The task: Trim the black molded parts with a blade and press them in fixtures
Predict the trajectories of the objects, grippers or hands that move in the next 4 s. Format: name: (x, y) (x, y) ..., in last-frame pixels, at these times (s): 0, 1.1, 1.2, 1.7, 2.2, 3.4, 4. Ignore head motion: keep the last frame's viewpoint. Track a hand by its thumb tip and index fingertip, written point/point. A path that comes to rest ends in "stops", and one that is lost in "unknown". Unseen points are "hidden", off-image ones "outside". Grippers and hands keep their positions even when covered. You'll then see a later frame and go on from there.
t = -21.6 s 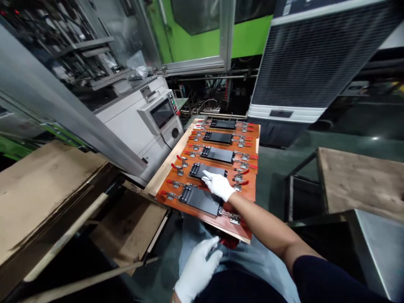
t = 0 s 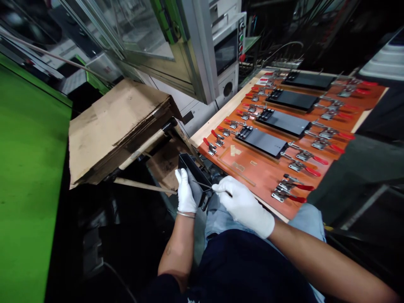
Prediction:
black rectangular molded part: hidden (197, 189) (200, 189) (188, 185) (186, 183) hidden (188, 189)
thin metal trimming blade: (206, 186) (206, 165) (203, 162) (187, 162) (179, 165) (184, 162) (192, 166)
right hand: (218, 189)/(218, 197) (208, 175)/(206, 176) (205, 168)/(205, 172) (188, 166)/(190, 174) (185, 167)/(188, 175) (188, 174)/(188, 182) (195, 169)/(195, 178)

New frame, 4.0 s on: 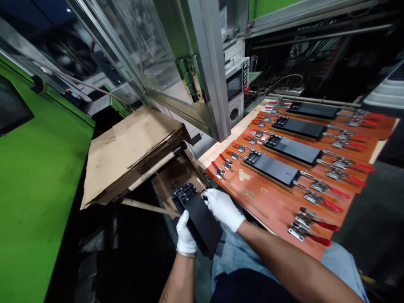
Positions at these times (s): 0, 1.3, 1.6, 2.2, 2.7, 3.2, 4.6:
black rectangular molded part: (197, 219) (182, 215) (194, 217) (193, 215) (181, 203) (175, 207) (171, 190)
thin metal trimming blade: (202, 194) (192, 171) (188, 194) (197, 189) (195, 202) (209, 192) (204, 203)
left hand: (188, 211)/(195, 206) (173, 205)/(183, 200) (187, 206)/(197, 208) (190, 204)/(191, 201) (189, 200)/(160, 188) (172, 203)/(168, 189) (138, 183)/(169, 160)
right hand: (205, 196)/(205, 207) (193, 176)/(191, 181) (194, 200)/(193, 207) (198, 201)/(197, 209) (205, 211)/(208, 225) (219, 199)/(218, 207) (218, 212)/(212, 220)

